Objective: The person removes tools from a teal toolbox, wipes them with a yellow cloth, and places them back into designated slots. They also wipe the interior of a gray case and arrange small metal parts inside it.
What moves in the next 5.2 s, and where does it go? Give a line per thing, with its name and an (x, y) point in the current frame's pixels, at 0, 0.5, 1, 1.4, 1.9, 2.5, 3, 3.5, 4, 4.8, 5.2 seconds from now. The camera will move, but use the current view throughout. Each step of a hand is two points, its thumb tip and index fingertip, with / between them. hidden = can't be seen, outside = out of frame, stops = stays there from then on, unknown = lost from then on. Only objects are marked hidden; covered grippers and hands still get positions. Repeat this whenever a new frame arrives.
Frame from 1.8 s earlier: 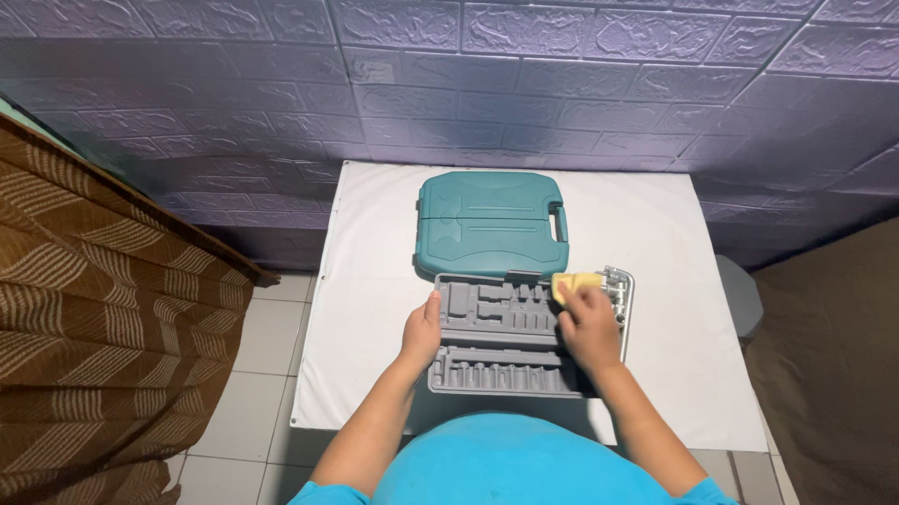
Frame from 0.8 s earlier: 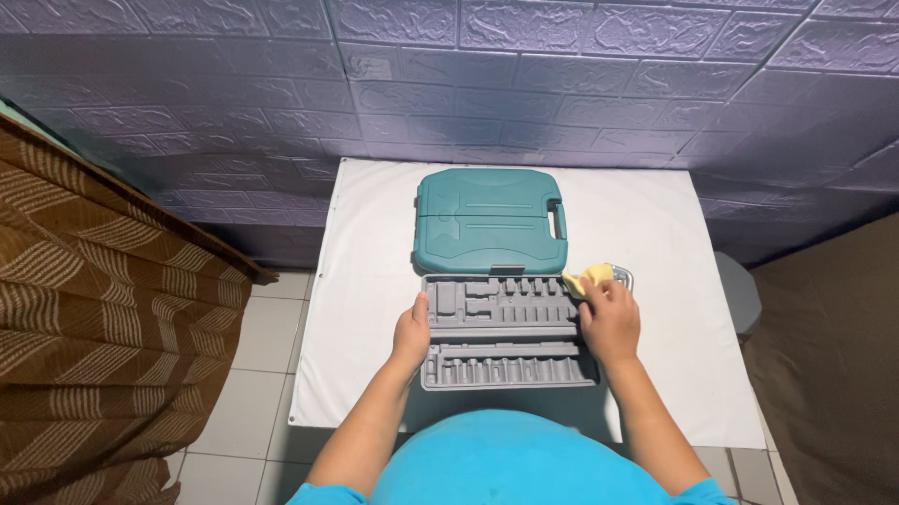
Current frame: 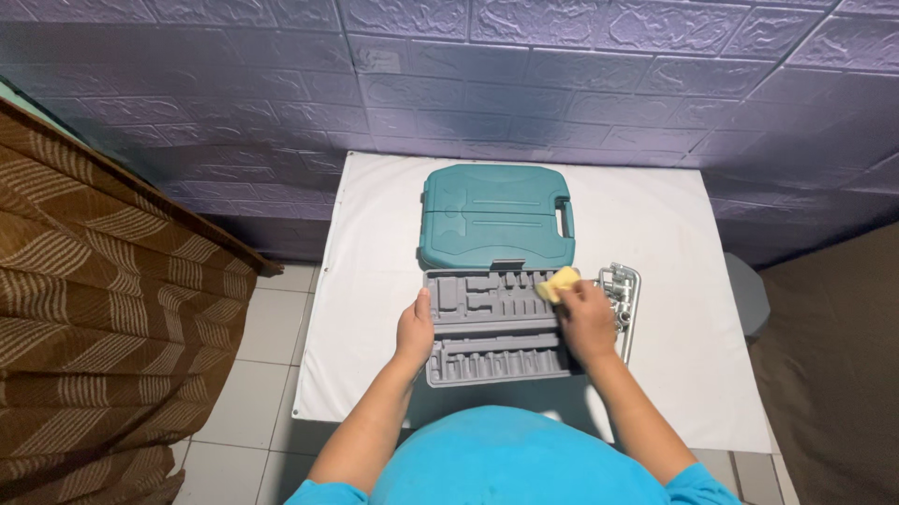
gray plastic socket case: (501, 325) (509, 324) (505, 327) (498, 354) (479, 338) (488, 331) (494, 320) stops
yellow cloth: (558, 285) (518, 304) (576, 281) (495, 283) (598, 363) (602, 349) (591, 342) (571, 334) (538, 336) (516, 337) (534, 336)
chrome socket: hidden hidden hidden (612, 330) (612, 330) (612, 330) (606, 329) (523, 349) (514, 342) (508, 345) (505, 346)
left hand: (423, 291)/(436, 296) (431, 289)/(444, 296) (430, 296)/(442, 307) (438, 310)/(440, 326) (406, 308)/(408, 313) (467, 378)/(445, 323) (475, 358)/(452, 307) (517, 348)/(529, 342) (517, 361)/(514, 333) (508, 341)/(515, 331) (497, 335)/(499, 340)
right hand: (561, 306)/(561, 293) (523, 338)/(511, 316) (570, 302)/(573, 288) (501, 316)/(501, 292) (592, 365)/(607, 362) (604, 345)/(610, 329) (599, 335)/(601, 329) (573, 327)/(568, 315) (539, 345)/(533, 338) (523, 353)/(526, 326) (530, 352)/(534, 325)

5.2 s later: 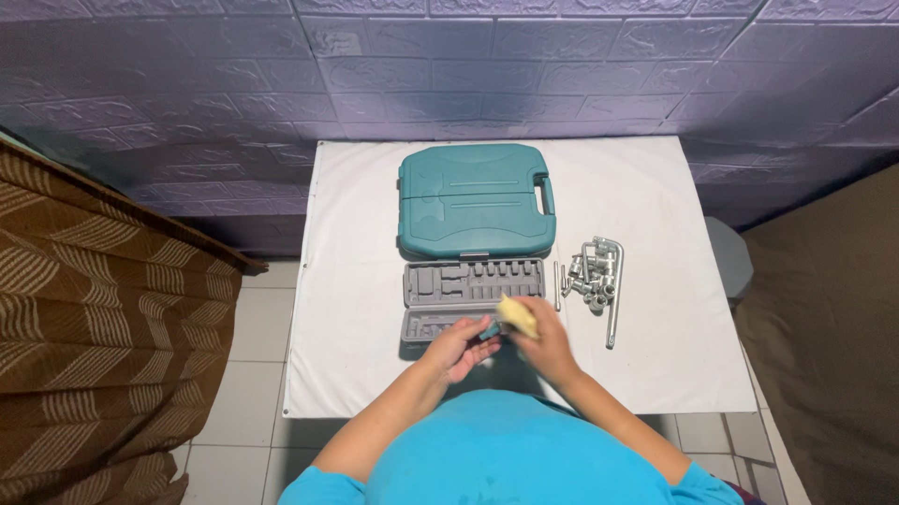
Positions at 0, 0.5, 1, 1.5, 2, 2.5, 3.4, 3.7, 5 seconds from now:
yellow cloth: (517, 317) (503, 331) (538, 345) (561, 345) (560, 341) (532, 350) (578, 309) (522, 334) (499, 325)
chrome socket: (490, 330) (481, 332) (489, 332) (521, 336) (543, 345) stops
left hand: (482, 319)/(485, 324) (476, 316)/(487, 321) (487, 332)/(480, 329) (517, 353)/(515, 339) (491, 369)/(499, 358) (490, 366)/(499, 358) (500, 345)/(503, 330) (507, 339)/(518, 328) (492, 321)/(497, 314)
right hand: (514, 333)/(516, 306) (519, 348)/(507, 323) (537, 326)/(524, 318) (560, 345)/(550, 318) (570, 345)/(547, 331) (546, 347)/(533, 340) (574, 319)/(583, 301) (524, 337)/(521, 322) (517, 345)/(502, 313)

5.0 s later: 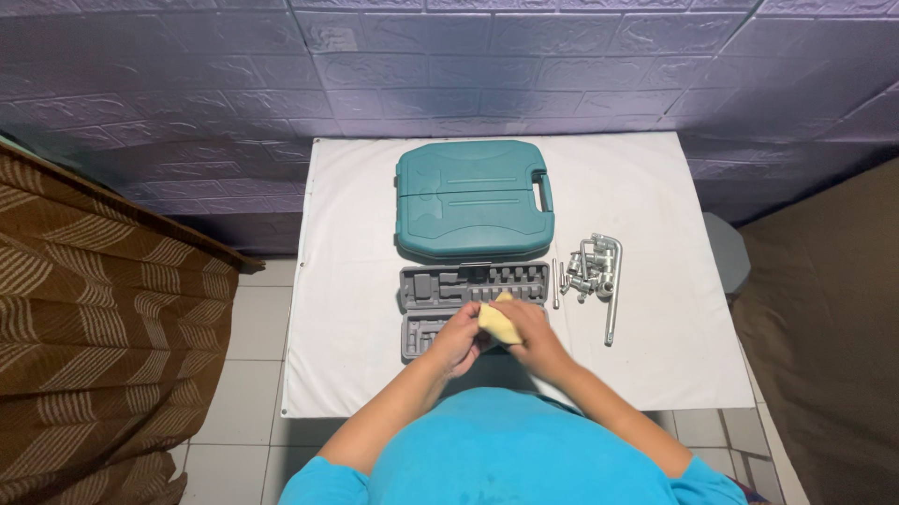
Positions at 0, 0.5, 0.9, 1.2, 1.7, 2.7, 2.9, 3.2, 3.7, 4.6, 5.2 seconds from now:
yellow cloth: (497, 321) (503, 326) (536, 346) (553, 336) (534, 337) (607, 309) (569, 334) (541, 312) (530, 353) (514, 330) (526, 354)
chrome socket: hidden hidden (496, 332) (523, 311) (523, 321) (523, 341) stops
chrome socket: (604, 293) (604, 293) (604, 293) (604, 293) (604, 293) (603, 292) (540, 311) (510, 326) (507, 323) (495, 328) (506, 327)
left hand: (490, 317)/(495, 309) (487, 320)/(495, 321) (486, 317)/(500, 328) (488, 313)/(501, 315) (486, 345)/(492, 332) (491, 341)/(500, 324) (505, 323)/(515, 319) (501, 326)/(504, 314) (498, 323)/(504, 307) (489, 319)/(486, 319) (499, 339)/(501, 320)
right hand: (515, 341)/(500, 309) (521, 338)/(513, 318) (525, 330)/(525, 304) (535, 315)/(533, 306) (531, 336)/(527, 329) (600, 297)/(608, 293) (555, 315)/(550, 306) (541, 296)/(536, 283) (521, 305)/(508, 303) (510, 337)/(509, 309) (533, 305)/(520, 310)

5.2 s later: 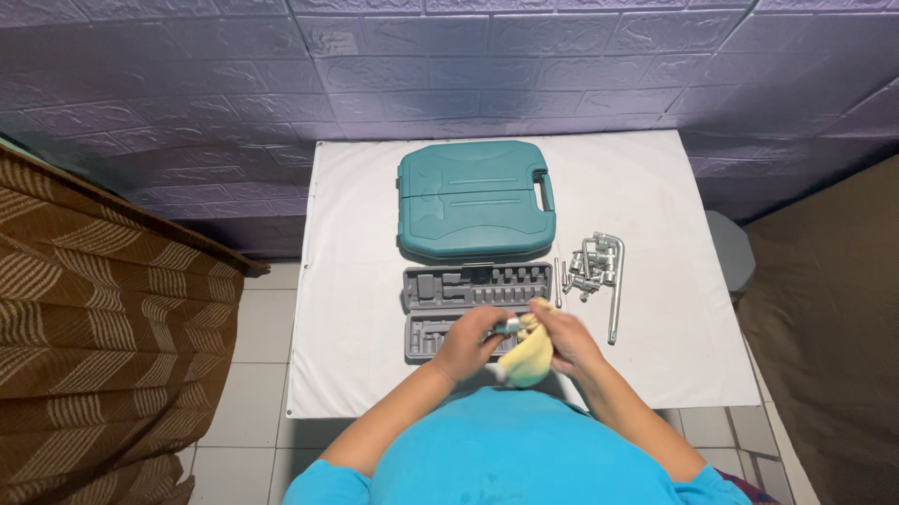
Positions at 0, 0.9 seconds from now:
yellow cloth: (528, 353) (548, 340)
left hand: (500, 338)/(503, 319) (477, 333)/(482, 326)
right hand: (535, 304)/(522, 309) (544, 346)/(544, 331)

